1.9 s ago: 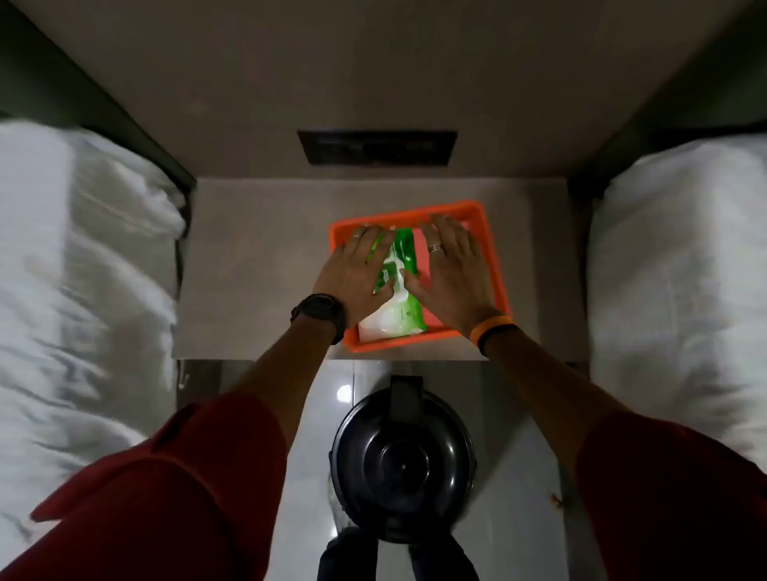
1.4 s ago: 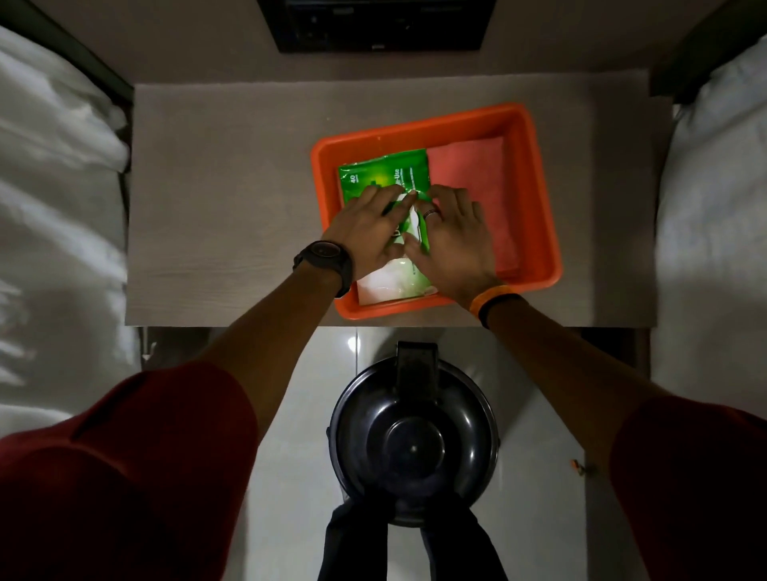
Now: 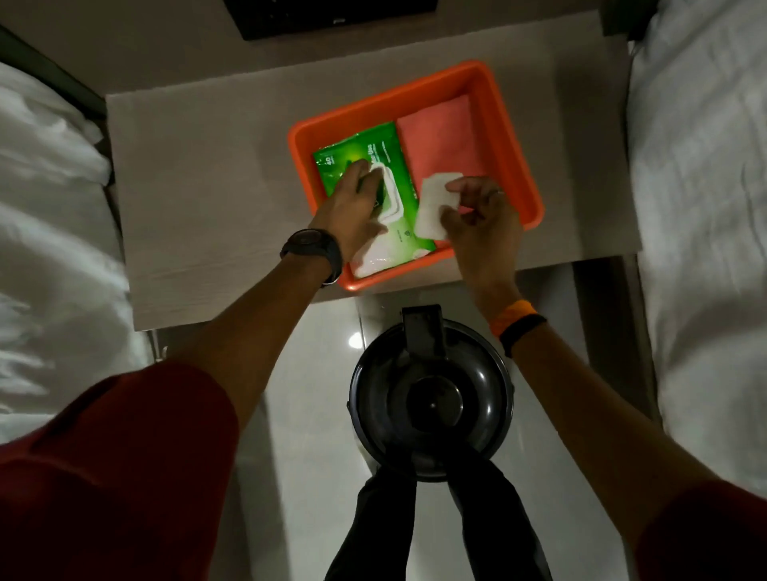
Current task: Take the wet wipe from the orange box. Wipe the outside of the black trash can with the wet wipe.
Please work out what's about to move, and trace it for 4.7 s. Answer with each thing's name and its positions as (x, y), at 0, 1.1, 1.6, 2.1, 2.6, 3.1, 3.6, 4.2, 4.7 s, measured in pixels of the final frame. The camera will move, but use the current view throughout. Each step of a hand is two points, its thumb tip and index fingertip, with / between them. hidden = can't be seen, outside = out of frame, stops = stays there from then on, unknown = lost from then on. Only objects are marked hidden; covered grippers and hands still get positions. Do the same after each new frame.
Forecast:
white wet wipe: (436, 205) (536, 435) (466, 402) (474, 394) (471, 392) (475, 374) (468, 407) (473, 395) (480, 383)
black pedal trash can: (431, 398) (447, 429) (432, 423) (414, 413) (412, 415) (421, 417) (433, 426) (445, 435) (430, 424)
left hand: (377, 227)/(374, 172) (445, 459)/(480, 418) (414, 462)/(443, 419) (385, 454)/(408, 414) (384, 453)/(411, 414) (400, 452)/(458, 411) (429, 453)/(458, 432) (456, 439)/(449, 454) (418, 454)/(450, 455)
right hand: (450, 221)/(448, 202) (547, 444)/(542, 428) (469, 414)/(466, 402) (454, 407)/(470, 385) (448, 412)/(453, 383) (464, 392)/(472, 369) (461, 436)/(459, 401) (491, 411)/(473, 391) (479, 406)/(475, 383)

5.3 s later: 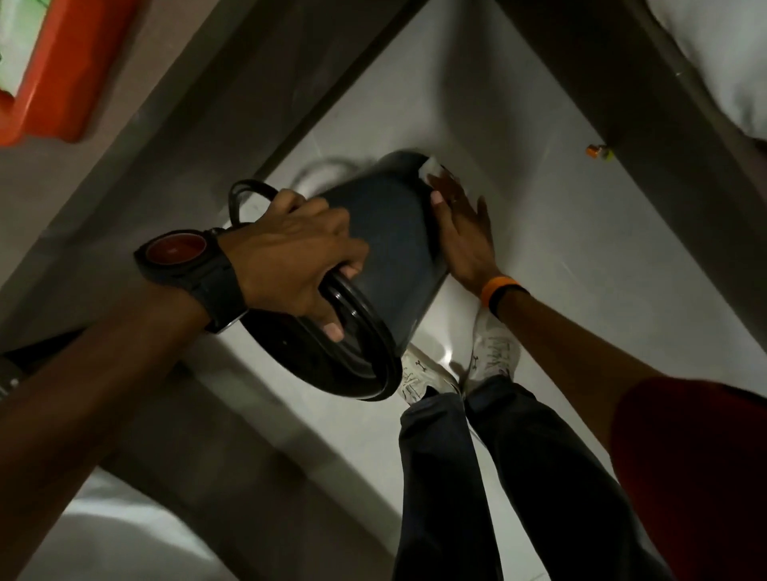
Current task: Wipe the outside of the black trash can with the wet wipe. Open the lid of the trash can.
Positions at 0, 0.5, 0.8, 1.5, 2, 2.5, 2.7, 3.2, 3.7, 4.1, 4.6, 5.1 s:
white wet wipe: (433, 172) (421, 235) (390, 241) (411, 255) (402, 209) (401, 219) (403, 209) (427, 221) (434, 217) (464, 213) (517, 207) (557, 262)
black pedal trash can: (350, 276) (322, 275) (322, 256) (311, 265) (314, 256) (318, 247) (324, 249) (334, 247) (328, 241) (335, 251) (314, 243) (281, 262)
left hand: (346, 330)/(342, 280) (312, 286)/(321, 243) (314, 208)/(346, 210) (328, 148)/(319, 171) (337, 114)/(323, 149) (353, 95)/(340, 138) (404, 146)/(375, 176) (381, 122)/(327, 179) (403, 143)/(365, 181) (463, 257)/(455, 268) (414, 290)/(408, 278) (270, 435)/(236, 400)
right hand: (436, 198)/(429, 179) (433, 254)/(421, 241) (382, 286)/(388, 239) (396, 284)/(409, 250) (400, 240)/(409, 208) (402, 270)/(399, 229) (397, 259)/(399, 219) (410, 251)/(431, 221) (428, 242)/(432, 226) (489, 246)/(487, 240) (517, 192)/(512, 188) (546, 274)/(553, 267)

